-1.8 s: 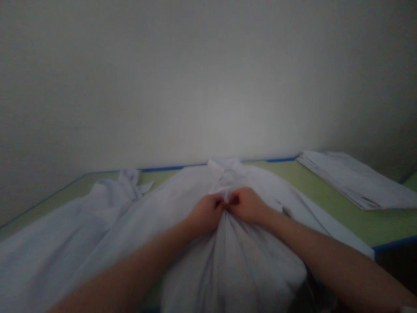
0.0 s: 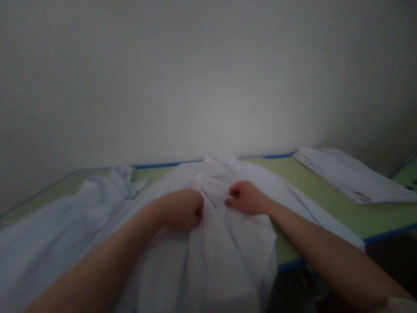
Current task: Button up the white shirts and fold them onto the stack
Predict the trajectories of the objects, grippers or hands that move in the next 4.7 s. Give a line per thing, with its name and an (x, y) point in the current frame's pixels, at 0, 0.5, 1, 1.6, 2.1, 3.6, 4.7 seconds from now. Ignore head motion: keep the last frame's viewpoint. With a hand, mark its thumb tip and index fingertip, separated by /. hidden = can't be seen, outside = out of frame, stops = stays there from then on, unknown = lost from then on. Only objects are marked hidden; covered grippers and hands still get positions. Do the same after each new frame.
white long-sleeved shirt: (215, 230) (217, 230) (217, 232) (219, 232) (219, 232) (220, 232) (223, 238)
left hand: (198, 220)/(198, 222) (222, 209)/(219, 213) (229, 209)/(220, 208) (225, 208)/(218, 211) (224, 209)/(221, 211) (222, 207)/(218, 210) outside
right hand: (228, 203)/(234, 204) (225, 204)/(227, 205) (227, 204)/(234, 203) (233, 196)/(234, 198) (229, 205)/(226, 206) (228, 209)/(227, 207) (238, 174)/(238, 168)

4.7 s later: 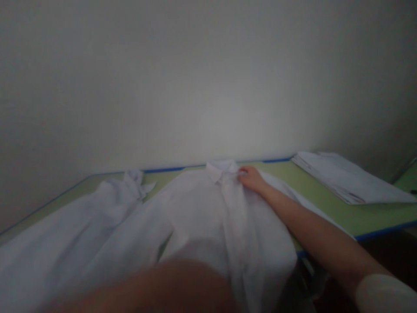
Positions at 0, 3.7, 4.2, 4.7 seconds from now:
white long-sleeved shirt: (225, 233) (210, 234) (198, 236) (223, 222)
left hand: outside (113, 264)/(109, 300) (114, 222)/(104, 229) (183, 172)/(173, 171)
right hand: (239, 177)/(239, 172) (201, 127)/(198, 112) (183, 180)/(179, 162) (270, 185)/(262, 169)

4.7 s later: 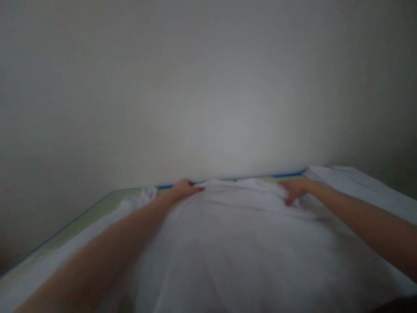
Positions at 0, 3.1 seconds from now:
left hand: (203, 190)/(194, 188) (192, 190)/(189, 192)
right hand: (289, 204)/(279, 186) (257, 278)/(230, 285)

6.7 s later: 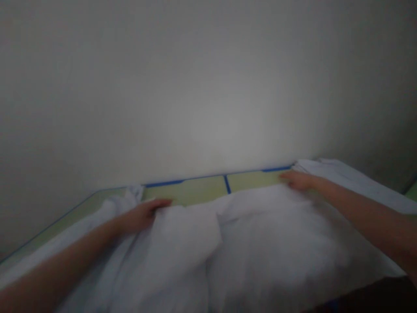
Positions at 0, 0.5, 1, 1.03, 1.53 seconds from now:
white long-sleeved shirt: (238, 243) (232, 224) (235, 227) (235, 227) (235, 238)
left hand: (162, 218)/(173, 204) (168, 185)/(173, 184) (173, 196)/(175, 194) (172, 195)/(174, 194) (168, 208)/(180, 194)
right hand: (292, 185)/(281, 179) (288, 174)/(285, 173) (274, 188)/(271, 189) (275, 188)/(272, 189) (217, 228)/(220, 220)

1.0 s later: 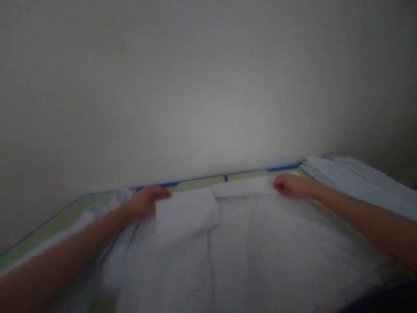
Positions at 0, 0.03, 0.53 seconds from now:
white long-sleeved shirt: (238, 239) (238, 240) (240, 257)
left hand: (164, 204)/(167, 200) (163, 203)/(166, 200) (157, 220)/(172, 201)
right hand: (281, 191)/(278, 192) (282, 190)/(279, 192) (217, 249)/(221, 235)

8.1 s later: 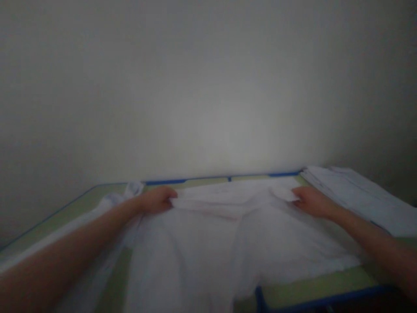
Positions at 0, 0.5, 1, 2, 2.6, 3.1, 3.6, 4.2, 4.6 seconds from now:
white long-sleeved shirt: (233, 239) (237, 232) (238, 232) (238, 234) (238, 228) (239, 226) stops
left hand: (171, 204)/(174, 207) (174, 189)/(183, 188) (197, 207)/(203, 199) (207, 204)/(210, 205) (250, 178)/(248, 173) (253, 176)/(253, 173) (252, 175)/(252, 175) (255, 175)/(255, 174) (255, 176)/(253, 171)
right hand: (296, 203)/(296, 203) (292, 173)/(291, 167) (295, 190)/(289, 183) (302, 190)/(297, 186) (268, 166)/(266, 167) (257, 176)/(260, 169) (260, 173)/(257, 172) (260, 177)/(254, 174) (261, 176)/(258, 174)

